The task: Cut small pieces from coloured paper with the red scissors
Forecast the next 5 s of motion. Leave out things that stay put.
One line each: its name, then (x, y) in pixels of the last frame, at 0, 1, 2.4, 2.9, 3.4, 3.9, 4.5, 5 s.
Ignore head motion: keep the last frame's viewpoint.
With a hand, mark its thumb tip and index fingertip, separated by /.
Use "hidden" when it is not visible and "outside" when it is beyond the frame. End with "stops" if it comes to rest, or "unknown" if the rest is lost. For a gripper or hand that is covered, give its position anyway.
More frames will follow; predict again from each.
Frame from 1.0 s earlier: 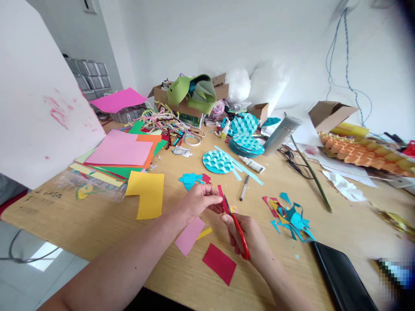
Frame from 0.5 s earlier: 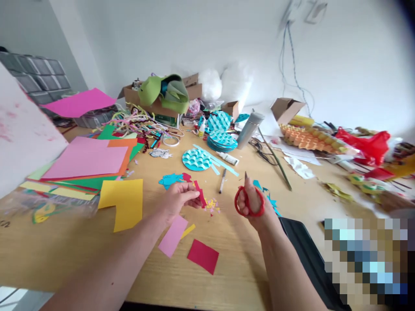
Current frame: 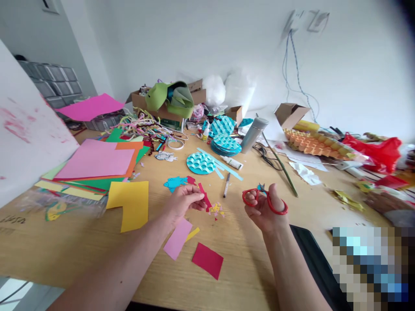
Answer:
red-handled scissors: (264, 198) (228, 206) (221, 219) stops
small red paper strip: (204, 197) (208, 208) (202, 208) stops
left hand: (207, 196)/(202, 197) (215, 204)/(212, 203) (213, 201)/(209, 198) (211, 199)/(208, 200) stops
right hand: (271, 182)/(255, 196) (215, 209)/(217, 217) (205, 209)/(209, 231) (207, 208)/(210, 234) (204, 212)/(212, 232) stops

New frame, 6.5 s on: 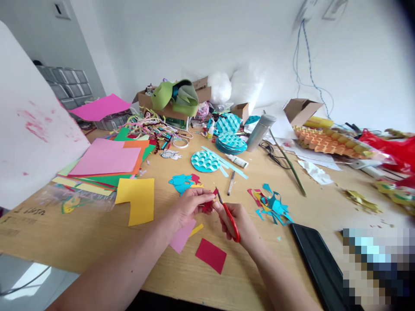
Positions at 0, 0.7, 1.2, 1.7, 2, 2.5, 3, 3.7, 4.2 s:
red-handled scissors: (228, 214) (263, 225) (267, 209) (248, 203) (238, 209) (232, 218) stops
small red paper strip: (209, 201) (246, 198) (235, 202) (216, 195) (211, 191) stops
left hand: (218, 197)/(216, 199) (250, 202)/(246, 200) (233, 204)/(231, 203) (227, 198)/(227, 201) (220, 193)/(219, 193) (220, 193)/(220, 195) stops
right hand: (210, 203)/(221, 221) (254, 204)/(253, 233) (245, 201)/(245, 206) (228, 194)/(231, 199) (235, 192)/(226, 216) (217, 206)/(220, 229) (215, 207)/(222, 229) (213, 208)/(223, 227) (212, 210)/(222, 227)

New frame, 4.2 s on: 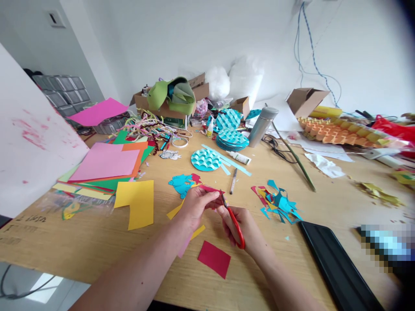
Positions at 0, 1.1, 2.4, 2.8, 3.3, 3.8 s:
red-handled scissors: (233, 219) (242, 213) (235, 219) stops
small red paper strip: (211, 190) (217, 192) (221, 197) stops
right hand: (213, 211)/(225, 229) (221, 202)/(226, 218) (217, 206)/(225, 227) stops

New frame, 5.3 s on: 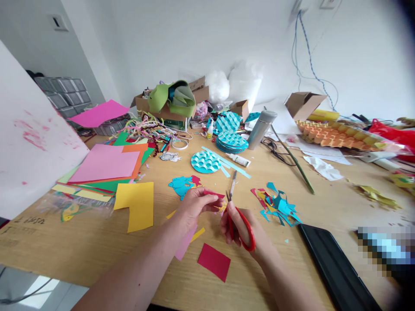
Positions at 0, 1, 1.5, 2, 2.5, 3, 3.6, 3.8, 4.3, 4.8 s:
red-handled scissors: (238, 219) (234, 223) (234, 222) (234, 222) (233, 222) (234, 221) (248, 214) (236, 221) stops
small red paper strip: (215, 195) (214, 194) (214, 195) (215, 194) (217, 196) (217, 196) (226, 203) (221, 196) (222, 199) (221, 200)
left hand: (220, 197)/(220, 197) (220, 197)/(219, 196) (221, 196)/(219, 196) (220, 197)/(219, 197) (219, 194)/(214, 194) (218, 194)/(214, 194) (227, 205)/(224, 206) (223, 199)/(220, 199) stops
right hand: (224, 202)/(223, 227) (214, 212)/(225, 233) (214, 212)/(226, 232) (214, 211)/(226, 232) (214, 211)/(227, 232) (217, 208)/(224, 229) (231, 198)/(229, 214) (220, 205)/(222, 226) (218, 209)/(224, 227) (217, 208)/(223, 227)

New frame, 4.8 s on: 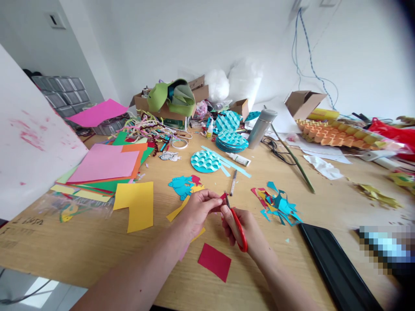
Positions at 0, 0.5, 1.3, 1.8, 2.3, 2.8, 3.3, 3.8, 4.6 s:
red-handled scissors: (235, 220) (235, 220) (236, 220) (244, 214) (241, 218) (234, 223) stops
small red paper strip: (222, 200) (222, 200) (222, 200) (224, 208) (222, 200) (218, 199) stops
left hand: (224, 200)/(219, 200) (224, 200)/(220, 199) (224, 200)/(222, 201) (227, 209)/(224, 209) (221, 202)/(219, 200) (218, 198)/(214, 196) stops
right hand: (217, 208)/(224, 227) (217, 208)/(225, 228) (217, 208)/(228, 230) (226, 202)/(228, 216) (226, 201)/(225, 222) (214, 212)/(224, 235) (213, 212)/(225, 236) stops

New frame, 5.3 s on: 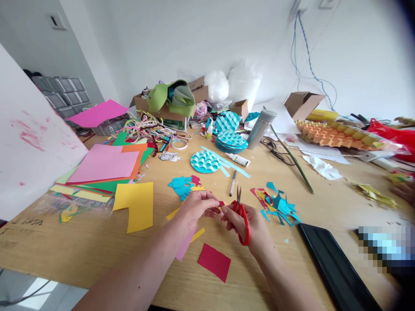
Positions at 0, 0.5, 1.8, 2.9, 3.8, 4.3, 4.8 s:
red-handled scissors: (241, 214) (240, 218) (233, 222) (233, 222) (242, 214) (236, 221) (233, 223)
small red paper strip: (220, 205) (222, 201) (221, 199) (221, 200) (224, 208) (218, 196) (219, 199)
left hand: (222, 204)/(219, 203) (225, 204)/(222, 204) (222, 202)/(221, 203) (223, 202)/(221, 202) (227, 212)/(225, 211) (220, 196)/(216, 196) (220, 199)/(216, 198)
right hand: (221, 206)/(224, 218) (224, 201)/(224, 221) (214, 212)/(223, 230) (215, 210)/(226, 231) (224, 203)/(227, 215) (221, 204)/(222, 226) (215, 211)/(223, 233)

